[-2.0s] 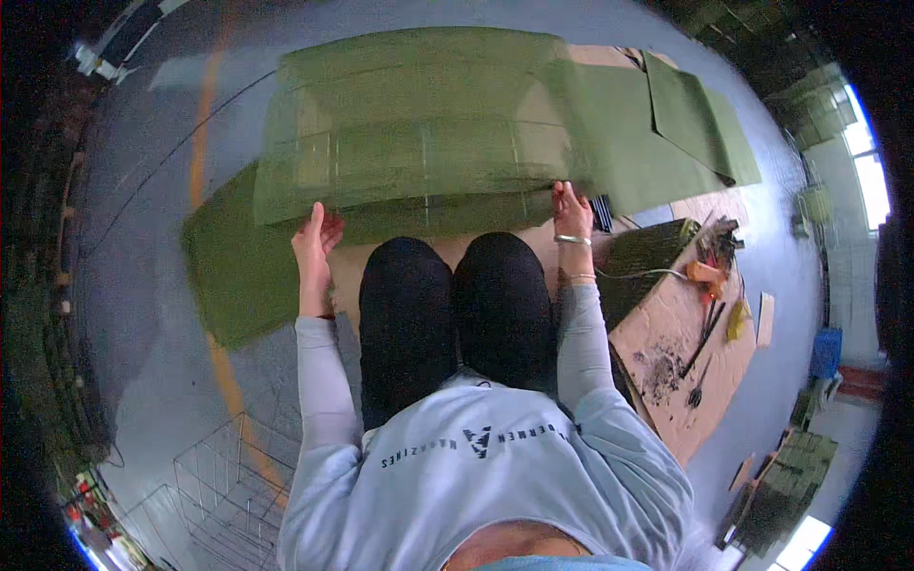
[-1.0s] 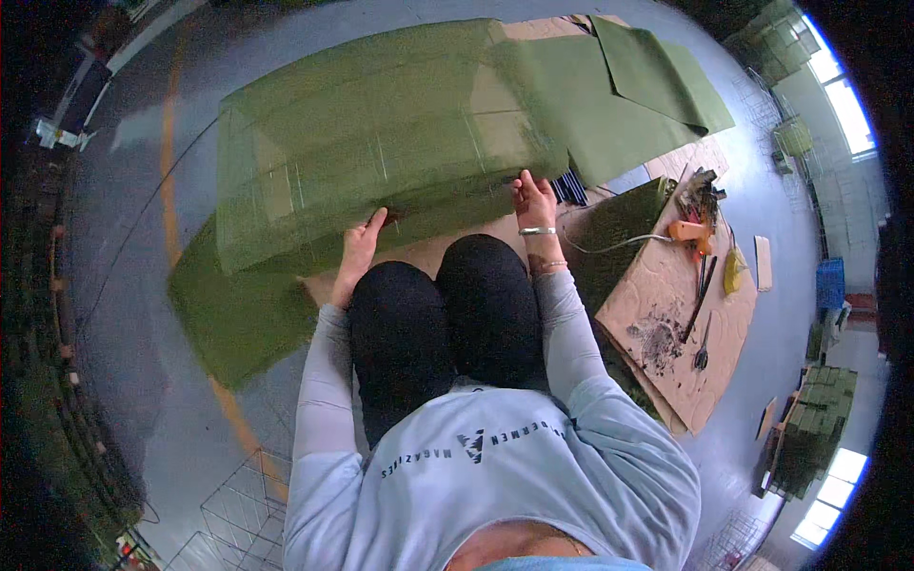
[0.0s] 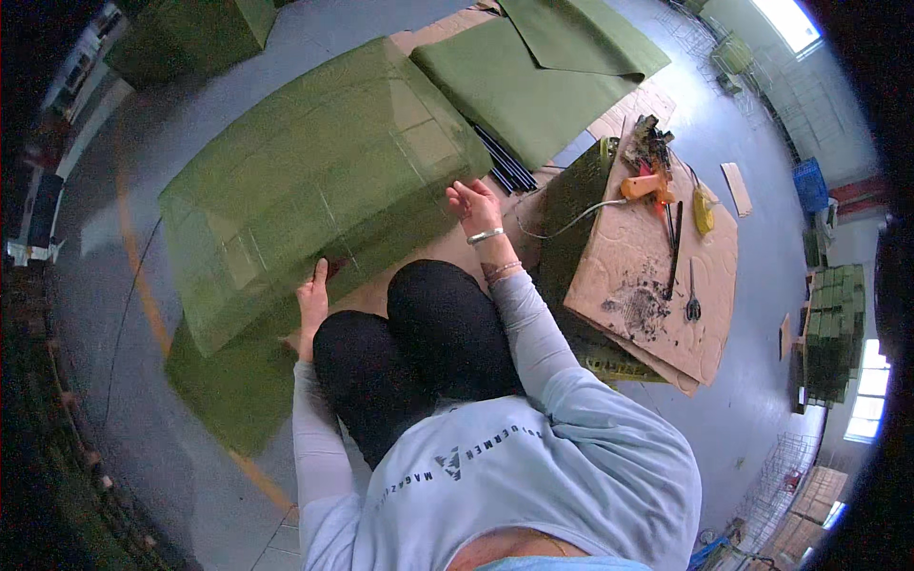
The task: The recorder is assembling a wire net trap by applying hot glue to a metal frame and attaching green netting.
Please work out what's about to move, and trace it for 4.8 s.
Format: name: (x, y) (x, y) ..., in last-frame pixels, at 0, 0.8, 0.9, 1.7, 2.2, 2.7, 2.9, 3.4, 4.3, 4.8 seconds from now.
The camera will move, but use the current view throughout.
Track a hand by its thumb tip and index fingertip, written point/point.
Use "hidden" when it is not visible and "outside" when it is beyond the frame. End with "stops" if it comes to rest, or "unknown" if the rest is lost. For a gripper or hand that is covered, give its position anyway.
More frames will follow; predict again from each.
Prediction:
green mesh netting over wire frame: (317, 186) (323, 185) (320, 189) (315, 173) (303, 179) (302, 184) (304, 183) (298, 186) (293, 194) (284, 203)
left hand: (321, 261)/(317, 295) (319, 261)/(313, 294) (318, 262)/(313, 294) (331, 242)/(343, 251) (330, 245)/(346, 251) (332, 244)/(349, 250) (333, 245)/(350, 250) (333, 245)/(349, 251) (334, 246)/(349, 256) (217, 327)/(232, 318)
right hand: (461, 181)/(463, 186) (471, 174)/(468, 184) (469, 172)/(465, 178) (471, 149)/(465, 154) (460, 153)/(463, 159) (446, 165)/(447, 170) (421, 183)/(423, 190) (382, 207)/(384, 214) (359, 227)/(360, 226) (357, 223)/(360, 226)

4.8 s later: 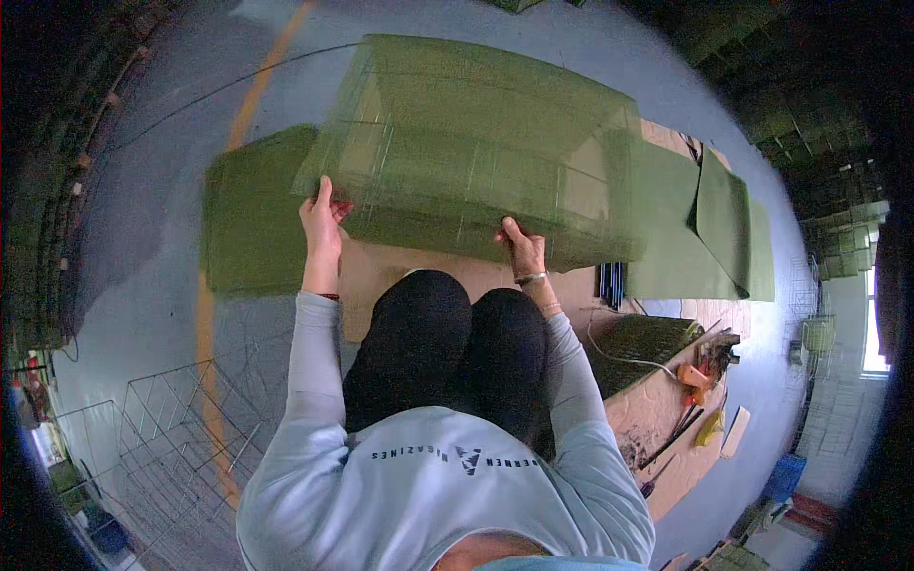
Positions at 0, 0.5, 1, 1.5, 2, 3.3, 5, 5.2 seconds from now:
green mesh netting over wire frame: (478, 150) (472, 142) (481, 145) (505, 152) (514, 149) (523, 161) (528, 157) (517, 158)
orange hot glue gun: (698, 377) (698, 377) (698, 377) (698, 377) (698, 377) (698, 377) (698, 371) (719, 389)
left hand: (326, 178)/(342, 184) (318, 192)/(331, 195) (313, 199)/(317, 202) (306, 191)/(311, 200) (509, 213)/(521, 160) (481, 202)/(523, 192) (489, 204)/(524, 193) (482, 209)/(517, 195)
right hand: (508, 219)/(507, 223) (506, 221)/(502, 226) (509, 225)/(504, 226) (497, 216)/(489, 224) (497, 216)/(489, 221) (617, 251)/(610, 256) (706, 367)/(699, 366) (715, 379)/(711, 377)

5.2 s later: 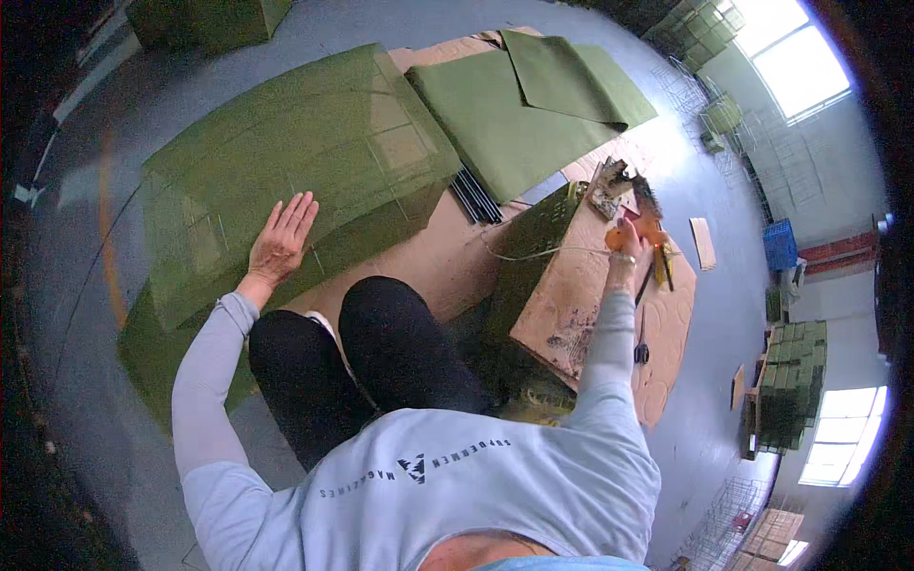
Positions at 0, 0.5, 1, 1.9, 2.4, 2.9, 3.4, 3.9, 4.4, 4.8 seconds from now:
orange hot glue gun: (644, 223) (505, 239) (365, 266) (354, 267) (360, 267) (363, 264) (363, 265) (368, 262) (375, 260) (382, 258)
left hand: (296, 234)/(312, 202) (300, 216)/(309, 193) (287, 207)/(291, 203) (287, 205)/(292, 208) (287, 205)/(291, 209) (283, 206)/(287, 209) (285, 207)/(288, 214) (287, 202)/(289, 215) (283, 203)/(286, 215) (286, 206)/(291, 206)
right hand: (633, 218)/(628, 218) (511, 246)/(499, 230) (360, 294)/(361, 275) (353, 294)/(350, 270) (358, 297)/(357, 273) (357, 294)/(357, 271) (358, 296)/(357, 277) (363, 296)/(365, 277) (366, 289)/(366, 277) (372, 285)/(375, 280)

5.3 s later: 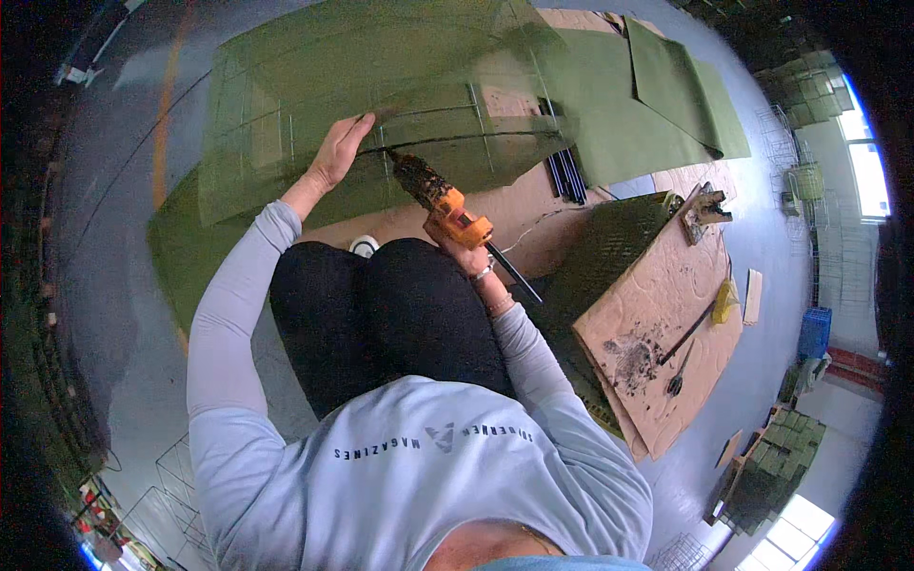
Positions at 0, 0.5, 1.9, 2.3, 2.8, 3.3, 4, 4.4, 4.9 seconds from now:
orange hot glue gun: (447, 204) (472, 203) (509, 201) (515, 202) (531, 204) (549, 205) (573, 204) (564, 204) (546, 201)
left hand: (367, 120)/(372, 119) (370, 121)/(371, 117) (365, 116)/(361, 133) (362, 117)/(364, 123) (366, 117)/(358, 132) (364, 125)/(367, 120) stops
right hand: (435, 235)/(439, 218) (449, 228)/(453, 222) (480, 224)/(484, 217) (487, 224)/(492, 214) (499, 220)/(507, 212) (517, 219)/(527, 210) (538, 211)/(556, 207) (529, 213)/(545, 205) (521, 215)/(528, 213)

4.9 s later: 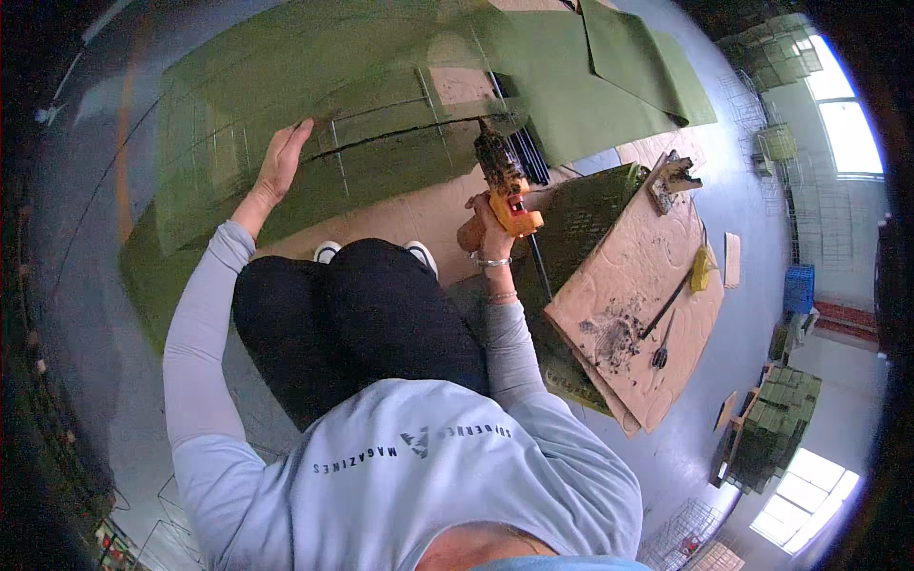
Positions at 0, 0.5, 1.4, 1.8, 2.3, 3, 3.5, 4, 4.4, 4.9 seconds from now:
orange hot glue gun: (507, 187) (496, 189) (471, 194) (459, 195) (443, 192) (456, 193) (490, 189) (507, 188) (514, 185) (532, 186)
right hand: (482, 204)/(489, 201) (467, 207)/(473, 200) (447, 219)/(452, 213) (436, 222)/(439, 214) (424, 221)/(427, 214) (429, 222)/(432, 212) (462, 211)/(468, 202) (475, 208)/(488, 198) (482, 205)/(492, 196) (499, 199)/(509, 197)

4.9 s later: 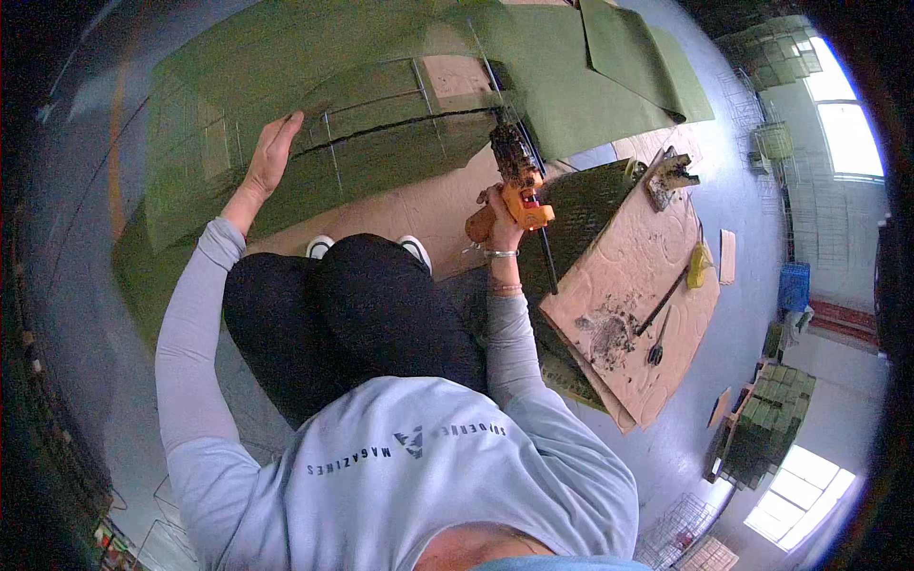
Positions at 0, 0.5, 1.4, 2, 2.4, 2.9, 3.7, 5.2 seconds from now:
green mesh netting over wire frame: (324, 91) (315, 95) (296, 98) (297, 95) (297, 96) (294, 95) (294, 97) (309, 94)
orange hot glue gun: (521, 178) (528, 176) (433, 188) (391, 192) (383, 191) (387, 191) (383, 192) (485, 211)
left hand: (292, 125)/(296, 116) (285, 137)/(290, 115) (289, 121)/(296, 112) (283, 115)/(296, 113) (285, 117)/(294, 111) (282, 115)/(292, 112) (282, 118)/(292, 107) (269, 123)/(280, 116)
right hand: (488, 191)/(498, 189) (495, 188)/(508, 182) (419, 218)/(420, 210) (381, 230)/(382, 219) (369, 225)/(371, 213) (374, 228)/(376, 215) (372, 230)/(370, 215) (459, 234)/(466, 220)

